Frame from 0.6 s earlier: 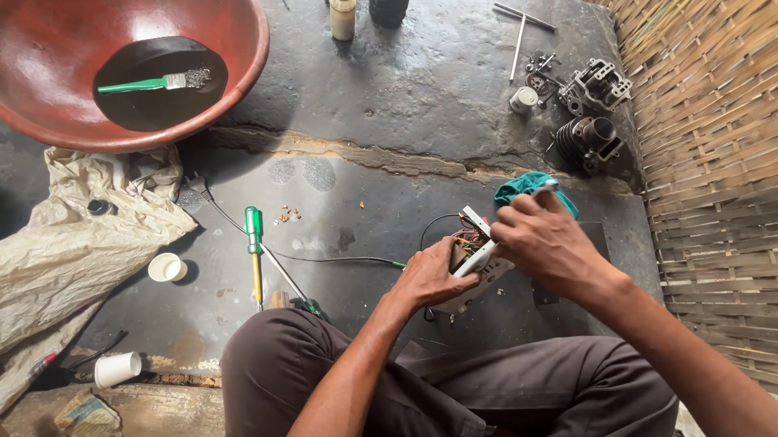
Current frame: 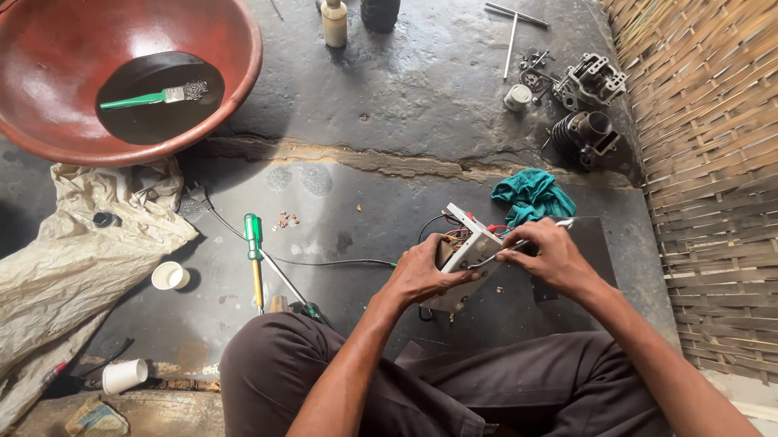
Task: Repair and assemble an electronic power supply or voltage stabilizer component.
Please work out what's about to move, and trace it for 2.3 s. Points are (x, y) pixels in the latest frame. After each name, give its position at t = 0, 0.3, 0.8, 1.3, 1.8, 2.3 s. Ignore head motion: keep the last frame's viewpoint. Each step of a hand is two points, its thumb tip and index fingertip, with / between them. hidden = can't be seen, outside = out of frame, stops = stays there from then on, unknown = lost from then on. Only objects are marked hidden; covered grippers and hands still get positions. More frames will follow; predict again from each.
silver metal wrench: (523, 243) (522, 224) (511, 215) (527, 242) (527, 250) (529, 239)
right hand: (499, 260)/(505, 250) (483, 255)/(496, 237) (481, 246)/(493, 229) (500, 257)/(508, 246) (501, 261)/(512, 250) (498, 259)/(506, 241)

